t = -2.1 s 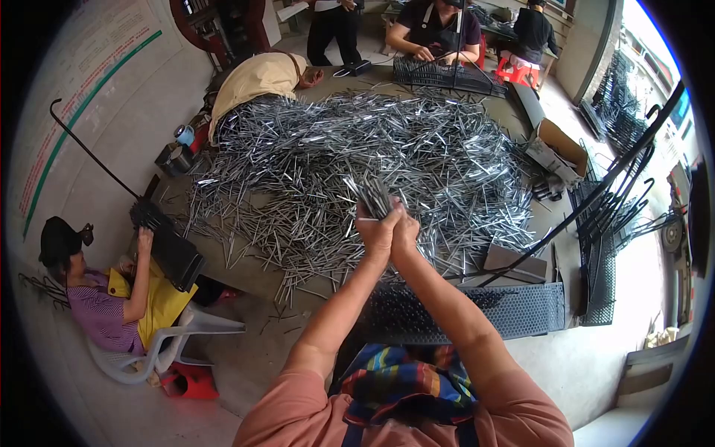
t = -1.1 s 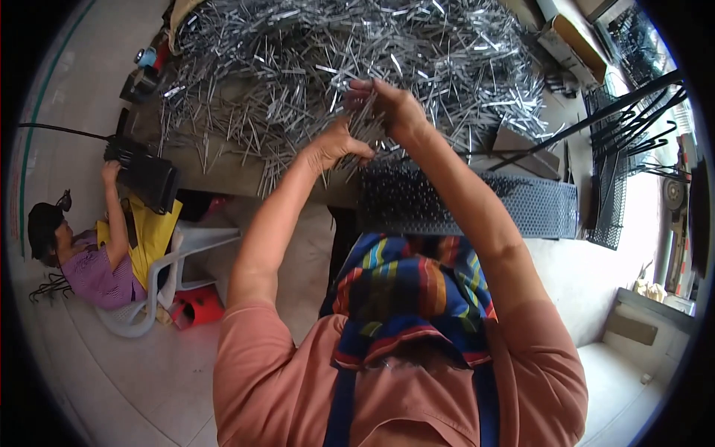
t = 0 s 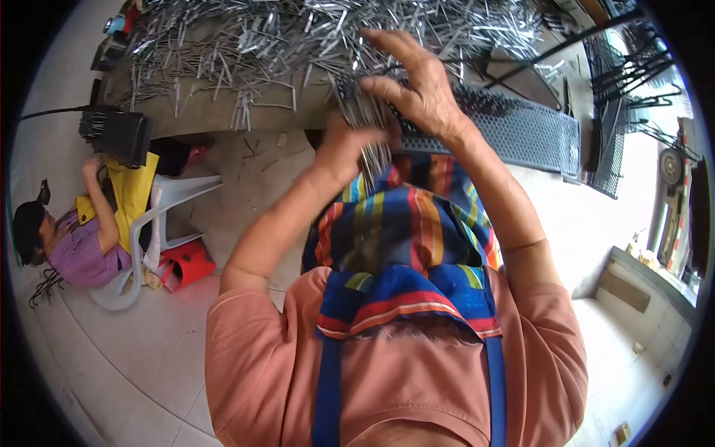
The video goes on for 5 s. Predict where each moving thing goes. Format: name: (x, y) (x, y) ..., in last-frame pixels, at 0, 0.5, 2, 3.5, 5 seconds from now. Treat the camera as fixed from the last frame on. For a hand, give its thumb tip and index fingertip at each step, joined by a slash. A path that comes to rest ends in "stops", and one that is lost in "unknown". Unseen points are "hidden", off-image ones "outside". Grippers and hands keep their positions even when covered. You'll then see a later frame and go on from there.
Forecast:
bundle of thin metal strips: (365, 129) (394, 180) (375, 177) (369, 182) (376, 180)
left hand: (390, 134)/(393, 122) (412, 195)/(415, 175) (395, 193)/(395, 177) (388, 194)/(386, 178) (394, 192)/(392, 175)
right hand: (367, 81)/(371, 36) (419, 173)/(414, 171) (414, 164)/(414, 166) (386, 134)/(382, 126) (408, 165)/(410, 167)

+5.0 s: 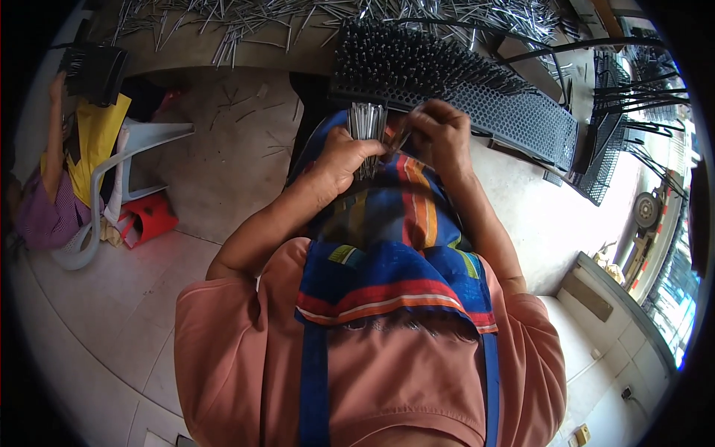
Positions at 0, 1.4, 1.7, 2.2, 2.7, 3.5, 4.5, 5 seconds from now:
bundle of thin metal strips: (366, 132) (369, 132) (371, 132) (373, 132) (375, 133) (374, 134) (412, 122) (321, 98)
left hand: (385, 148)/(385, 130) (385, 145)/(390, 127) (390, 146)/(394, 126) (391, 147)/(392, 130) (389, 150)/(394, 133) (394, 151)/(398, 137) (422, 130)/(425, 123) (335, 82)/(334, 86)
right hand: (406, 121)/(407, 123) (402, 81)/(402, 75) (405, 115)/(407, 110) (438, 89)/(440, 85) (432, 91)/(433, 84) (426, 107)/(427, 87) (401, 177)/(397, 159) (559, 154)/(564, 160)

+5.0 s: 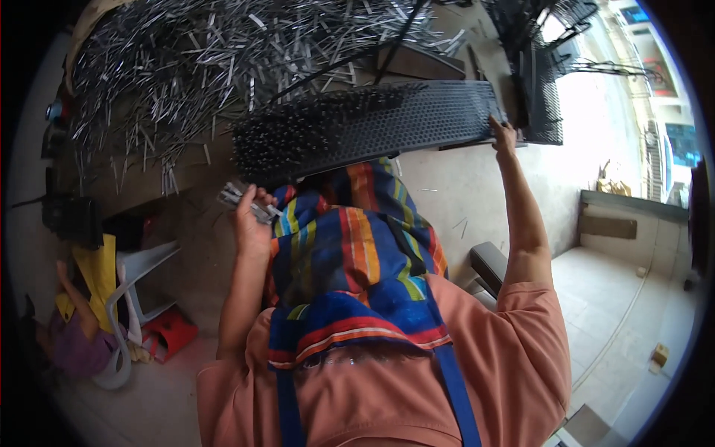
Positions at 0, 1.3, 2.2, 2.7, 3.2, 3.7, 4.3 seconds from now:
bundle of thin metal strips: (248, 202) (335, 173) (334, 172) (334, 167) (336, 167) (336, 163) (331, 162)
black perforated rack with hook: (369, 123) (334, 115) stops
left hand: (252, 184)/(253, 188) (357, 174)/(353, 160) (355, 173)/(354, 160) (353, 173)/(353, 161) (357, 177)/(350, 155) (355, 172)/(352, 151) (353, 166)/(350, 154)
right hand: (492, 120)/(501, 122) (353, 151)/(357, 157) (374, 101)/(372, 100) (354, 90)/(353, 85) (344, 90)/(343, 82) (342, 90)/(339, 83) (370, 94)/(370, 93)

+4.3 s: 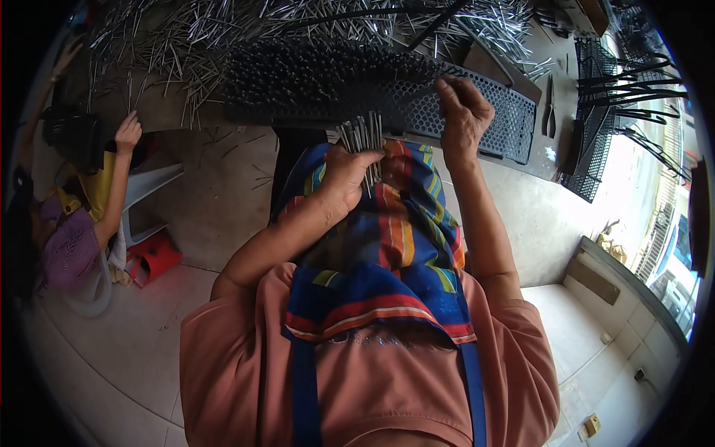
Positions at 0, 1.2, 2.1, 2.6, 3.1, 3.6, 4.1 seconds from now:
right hand: (431, 89)/(431, 87) (410, 115)/(412, 112) (431, 84)/(434, 78) (399, 126)/(403, 131) (393, 71)/(393, 67) (386, 74)/(386, 67) (382, 77)/(383, 70)

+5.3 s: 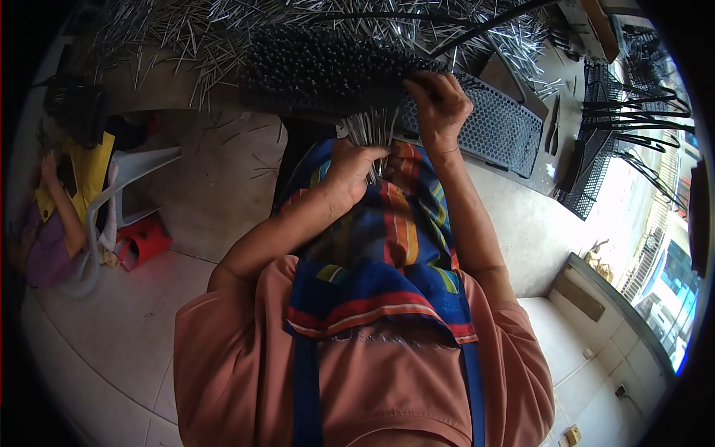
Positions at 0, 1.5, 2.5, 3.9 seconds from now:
left hand: (391, 149)/(394, 139) (392, 151)/(398, 142) (397, 151)/(404, 141) (376, 146)/(382, 136)
right hand: (415, 84)/(419, 77) (429, 88)/(434, 83) (456, 90)/(460, 87) (406, 73)/(404, 69)

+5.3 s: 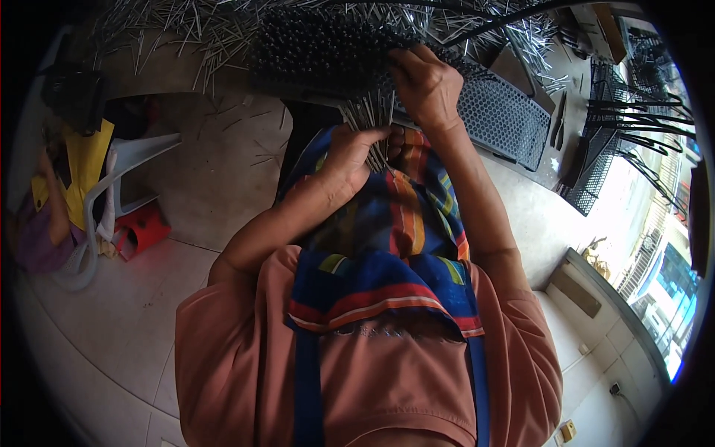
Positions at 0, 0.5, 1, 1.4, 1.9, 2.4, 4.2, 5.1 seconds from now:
bundle of thin metal strips: (371, 122) (363, 128) (378, 145) (374, 126) (377, 126) (381, 124) (380, 128) (393, 128)
left hand: (390, 128)/(392, 119) (384, 134)/(389, 125) (392, 160)/(399, 152) (392, 137)/(394, 131) (396, 135)/(401, 127) (399, 133)/(403, 124) (403, 136)/(410, 128) (410, 139)/(416, 128)
right hand: (396, 64)/(398, 56) (428, 87)/(427, 88) (421, 71)/(427, 67) (411, 69)/(411, 59) (415, 70)/(413, 55) (417, 73)/(410, 47) (459, 90)/(460, 89) (442, 91)/(447, 87)

